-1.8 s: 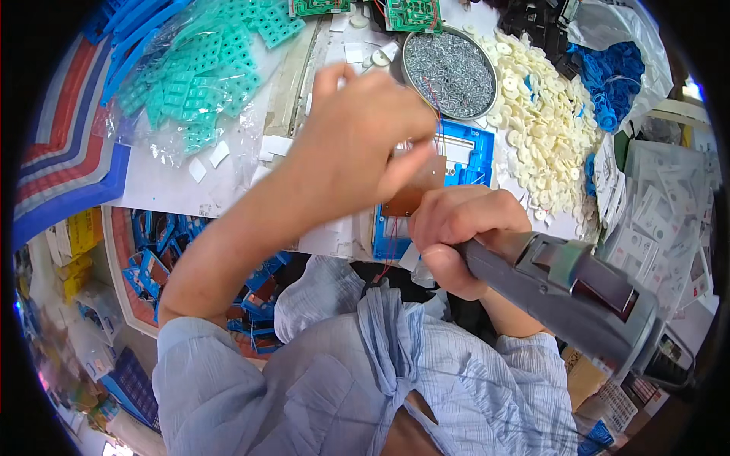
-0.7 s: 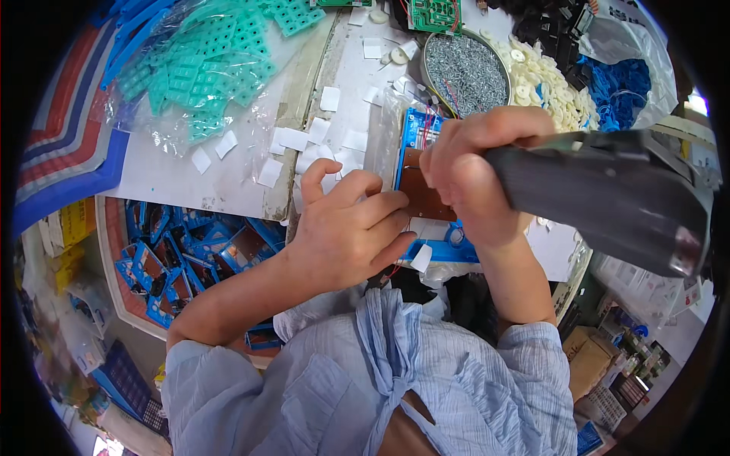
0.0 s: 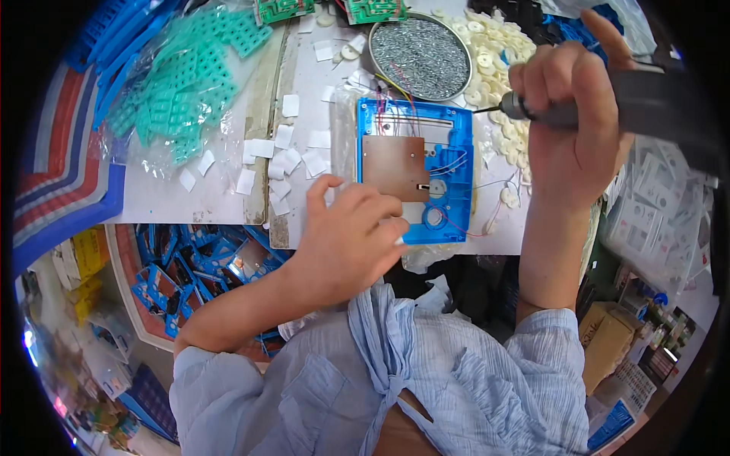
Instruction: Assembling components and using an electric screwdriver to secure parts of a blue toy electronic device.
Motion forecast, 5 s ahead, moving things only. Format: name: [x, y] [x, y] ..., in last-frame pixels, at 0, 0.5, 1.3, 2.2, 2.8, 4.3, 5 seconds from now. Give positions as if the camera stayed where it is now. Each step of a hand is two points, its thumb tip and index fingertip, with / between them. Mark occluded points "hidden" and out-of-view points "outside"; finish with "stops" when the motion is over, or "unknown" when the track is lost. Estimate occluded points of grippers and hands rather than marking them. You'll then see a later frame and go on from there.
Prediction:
grey electric screwdriver: [627, 105] [656, 119] stops
white square sticker: [400, 241] [426, 243] [406, 184] [402, 195] [402, 197] hidden hidden
left hand: [391, 251]/[397, 225] [354, 203]/[362, 194] [377, 190]/[380, 181] [373, 203]/[381, 195] [383, 206]/[386, 198] [387, 218]/[403, 209] [388, 193]/[395, 192]
right hand: [588, 82]/[575, 13] [439, 233]/[443, 207] [418, 190]/[422, 181] [415, 202]/[414, 194] [415, 200]/[414, 192] [417, 223]/[416, 202] [413, 228]/[404, 209]

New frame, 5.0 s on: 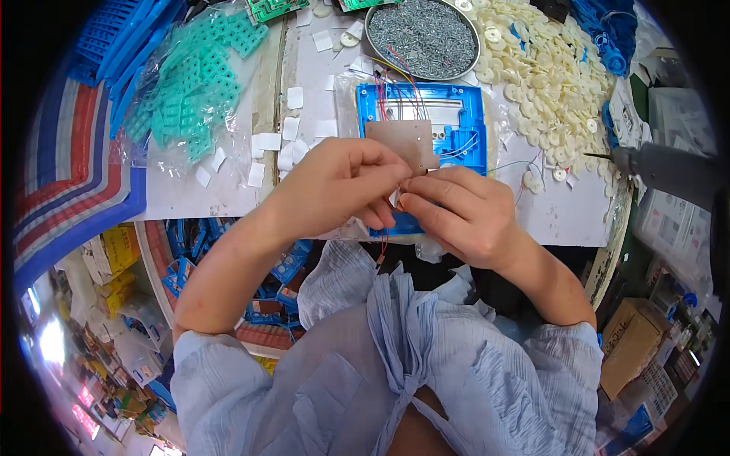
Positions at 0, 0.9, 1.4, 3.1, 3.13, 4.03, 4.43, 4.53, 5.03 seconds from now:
small switch with red wires: [381, 259] hidden hidden [338, 128] [340, 127] [422, 205] [449, 234] [445, 233] [456, 228]
left hand: [395, 179]/[405, 178] [390, 202]/[397, 188] [374, 198]/[387, 177] [346, 154]/[351, 152] [347, 156]/[352, 152] [417, 203]/[422, 188] [380, 201]/[392, 186] [375, 199]/[386, 185] [420, 250]/[448, 233]
right hand: [425, 215]/[412, 196] [429, 226]/[415, 202] [422, 233]/[406, 202] [429, 232]/[407, 199] [427, 231]/[406, 197] [457, 213]/[455, 191] [458, 251]/[468, 247] [453, 250]/[462, 248] [457, 241]/[460, 231]

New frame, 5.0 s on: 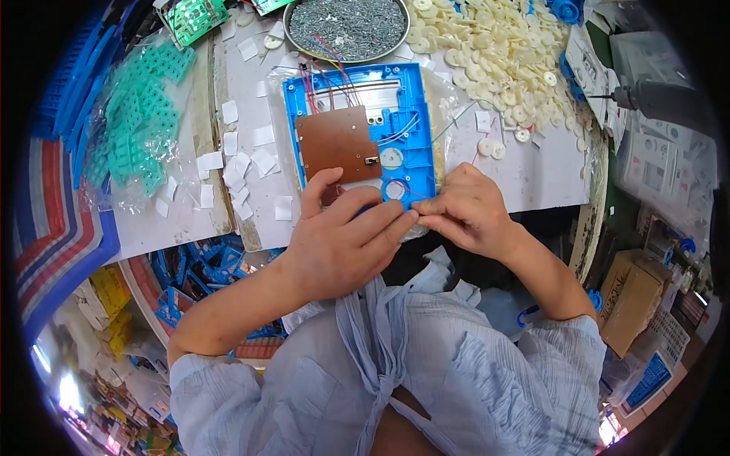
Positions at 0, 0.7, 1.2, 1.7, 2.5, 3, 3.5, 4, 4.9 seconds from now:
small black switch with yellow wires: hidden hidden hidden hidden hidden [326, 68] [339, 90] hidden hidden
left hand: [382, 240]/[407, 218] [381, 243]/[404, 222] [368, 218]/[379, 180] [338, 180]/[339, 151] [346, 162]/[351, 138] [327, 84]/[316, 75] [333, 99]/[333, 89] [350, 109]/[353, 102] [346, 114]/[345, 111]
right hand: [420, 224]/[421, 212] [431, 213]/[426, 210] [419, 167]/[424, 160] [362, 94]/[368, 91] [339, 61]/[302, 49] [348, 57]/[307, 49] [374, 77]/[372, 72] [390, 164]/[389, 153] [398, 166]/[397, 155]

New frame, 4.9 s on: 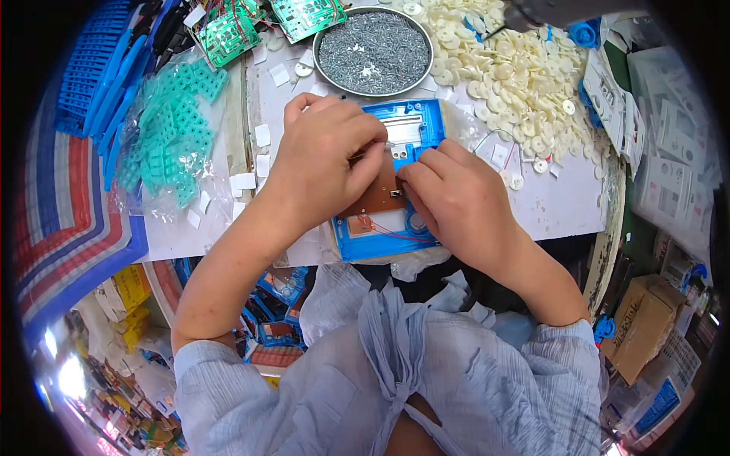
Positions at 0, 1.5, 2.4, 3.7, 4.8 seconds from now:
left hand: [372, 146]/[371, 143] [388, 136]/[384, 131] [384, 138]/[379, 131] [347, 136]/[356, 127] [349, 157]/[348, 144]
right hand: [419, 197]/[419, 187] [437, 168]/[423, 150] [426, 176]/[415, 158] [432, 195]/[414, 163] [375, 154]/[378, 141]

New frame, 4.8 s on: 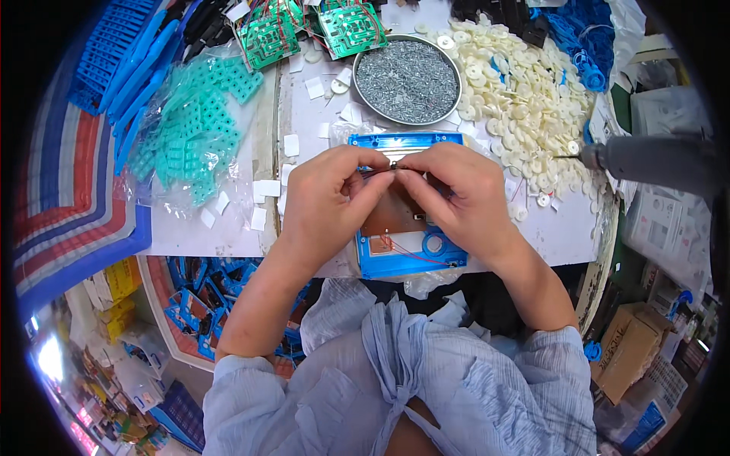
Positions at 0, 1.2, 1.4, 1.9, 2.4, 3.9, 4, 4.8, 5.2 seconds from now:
black plastic housing piece: hidden hidden hidden outside [390, 201] [418, 194] [418, 193] [409, 191] [405, 193]
small black switch with yellow wires: [394, 166] [385, 167] [382, 161] [379, 157] [369, 159] hidden hidden [398, 172] [401, 173]
left hand: [378, 178]/[378, 166] [371, 173]/[372, 169] [373, 168]/[371, 167] [372, 168]/[368, 167] [360, 167]/[359, 160] [377, 184]/[378, 178] [376, 185]/[377, 179] [382, 165]/[370, 162] [384, 173]/[371, 170]
right hand: [404, 179]/[408, 167] [462, 35]/[463, 15] [462, 11]/outside [488, 4]/outside [407, 235]/[397, 162] [424, 214]/[423, 168] [424, 213]/[423, 166] [423, 213]/[414, 169] [440, 207]/[407, 184]

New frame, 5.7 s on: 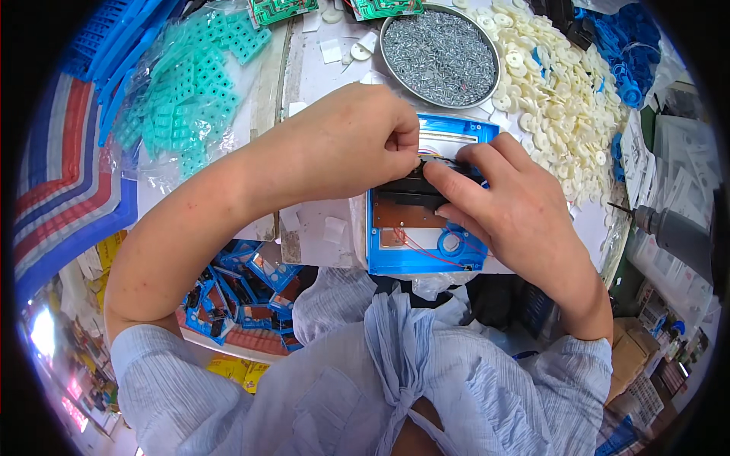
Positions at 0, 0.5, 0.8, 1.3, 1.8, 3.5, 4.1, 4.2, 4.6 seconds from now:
grey electric screwdriver: [682, 237] [682, 237] [682, 237] [682, 237] [682, 237] [665, 271] [632, 252] [629, 247] [621, 241]
black plastic housing piece: [420, 187] [417, 187] [419, 188] [419, 194] [422, 198] [448, 190] [425, 191] stops
left hand: [410, 159]/[395, 153] [405, 160]/[391, 153] [410, 156]/[395, 148] [401, 170]/[397, 162] [403, 174]/[403, 167] [432, 208]/[435, 194] [407, 212]/[418, 162] stops
right hand: [455, 206]/[435, 172] [456, 213]/[431, 169] [458, 213]/[435, 167] [456, 223]/[435, 172] [455, 230]/[442, 172] unknown

